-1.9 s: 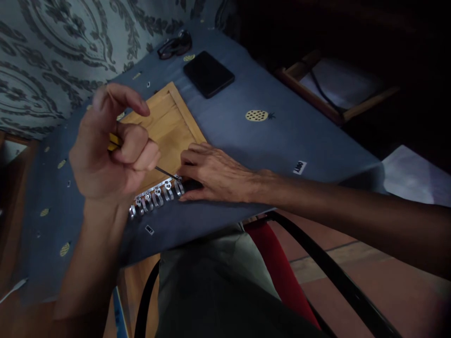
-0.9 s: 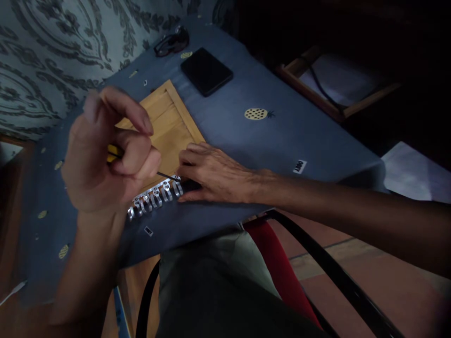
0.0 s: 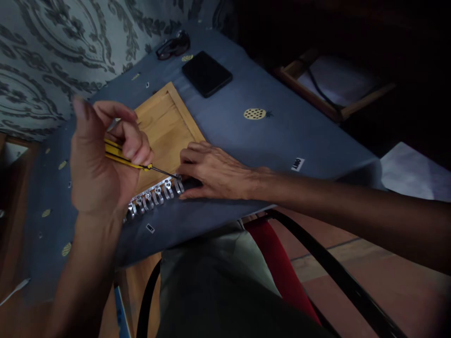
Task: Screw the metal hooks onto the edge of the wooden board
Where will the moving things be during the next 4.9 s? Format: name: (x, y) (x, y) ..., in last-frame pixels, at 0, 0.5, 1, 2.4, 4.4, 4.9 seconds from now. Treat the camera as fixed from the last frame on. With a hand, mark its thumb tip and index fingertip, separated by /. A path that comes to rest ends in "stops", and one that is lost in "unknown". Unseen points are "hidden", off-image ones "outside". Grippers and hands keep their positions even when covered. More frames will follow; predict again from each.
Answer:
yellow and black screwdriver: (133, 161) (133, 158) (130, 167) (122, 167) (94, 152) (117, 153)
left hand: (36, 75)/(128, 123) (16, 68)/(132, 126) (20, 67)/(129, 129) (45, 69)/(125, 139) (116, 112)/(135, 135) (141, 116)/(147, 123)

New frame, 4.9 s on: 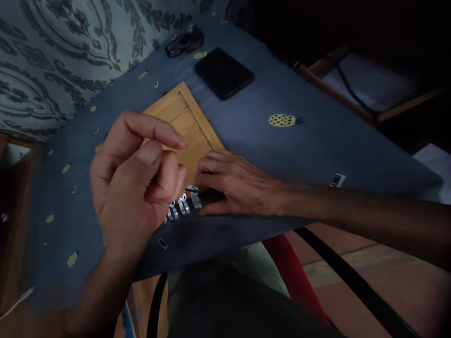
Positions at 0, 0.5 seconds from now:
yellow and black screwdriver: (141, 185) (170, 187)
left hand: (170, 134)/(188, 152) (159, 128)/(175, 158)

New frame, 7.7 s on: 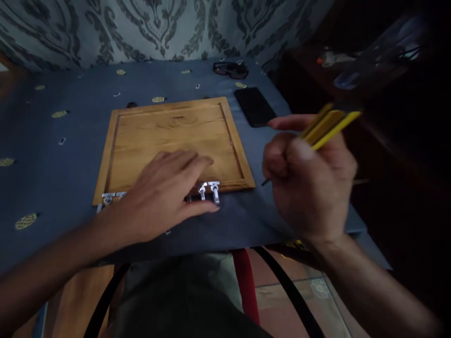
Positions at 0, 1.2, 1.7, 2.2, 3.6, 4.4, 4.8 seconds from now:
yellow and black screwdriver: (317, 139) (273, 153) (263, 161) hidden (227, 143) (204, 169) (222, 164)
left hand: (216, 199)/(213, 167) (210, 204)/(209, 188) (213, 194)/(208, 193) (214, 193)/(209, 190) (212, 210)/(209, 194) (214, 209)/(208, 193) (220, 205)/(209, 190)
right hand: (280, 138)/(261, 125) (332, 102)/(259, 158) (300, 119)/(251, 174) unknown

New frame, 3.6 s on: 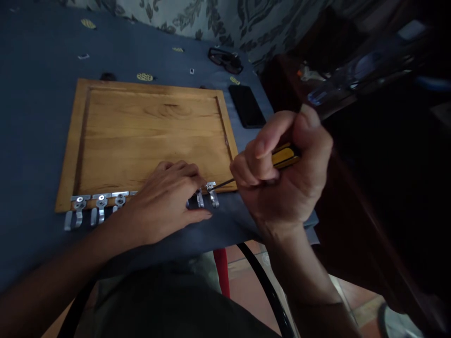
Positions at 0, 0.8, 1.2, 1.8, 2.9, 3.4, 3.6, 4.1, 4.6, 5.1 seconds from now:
yellow and black screwdriver: (271, 161) (238, 187) (253, 179) (249, 195) (252, 200) (254, 198) (255, 193) (262, 201) stops
left hand: (208, 213)/(205, 195) (210, 211)/(203, 193) (215, 206)/(204, 191) (207, 210)/(201, 194) (190, 186)/(199, 192) (215, 204)/(204, 185) (212, 201)/(202, 186) (212, 198)/(203, 187) (214, 199)/(202, 187) (205, 206)/(198, 190)
right hand: (293, 95)/(267, 156) (272, 154)/(257, 197) (285, 118)/(277, 179) unknown

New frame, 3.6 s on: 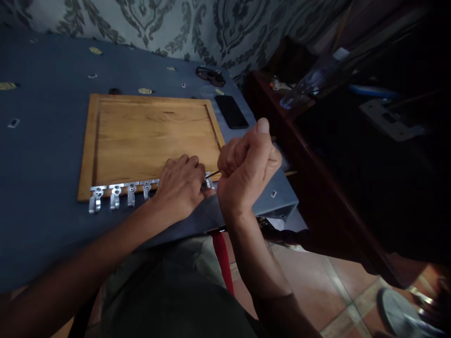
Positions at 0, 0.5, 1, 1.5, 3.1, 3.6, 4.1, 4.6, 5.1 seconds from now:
yellow and black screwdriver: (238, 161) (242, 164) (243, 165) (243, 163) (238, 159) (235, 144) (235, 156) (243, 155) (268, 155)
left hand: (210, 188)/(200, 177) (210, 185)/(201, 178) (211, 186)/(201, 178) (204, 192)/(197, 179) (204, 198)/(198, 186) (230, 145)/(232, 141) (243, 143)/(249, 142) (248, 150)/(254, 143) (263, 129)/(280, 145)
right hand: (269, 113)/(248, 164) (266, 116)/(248, 168) (265, 109)/(245, 169) (261, 110)/(245, 170) (274, 105)/(242, 165) (292, 127)/(241, 105) (215, 195)/(208, 170) (210, 194)/(204, 173) (208, 192)/(206, 177)

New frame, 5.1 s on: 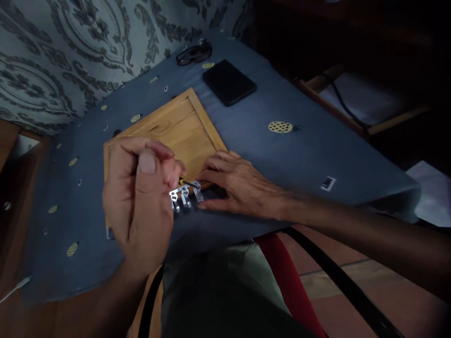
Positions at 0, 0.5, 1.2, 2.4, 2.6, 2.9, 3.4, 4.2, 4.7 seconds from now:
yellow and black screwdriver: (169, 176) (172, 169) (171, 170) (188, 163) (189, 169) (172, 170) (193, 171) (188, 168) (183, 167)
left hand: (149, 144)/(175, 157) (194, 116)/(177, 154) (156, 98)/(182, 138) (206, 112)/(195, 131) (211, 128)/(196, 138) (131, 89)/(182, 132) (198, 101)/(195, 148) (183, 70)/(197, 137) (199, 97)/(196, 131)

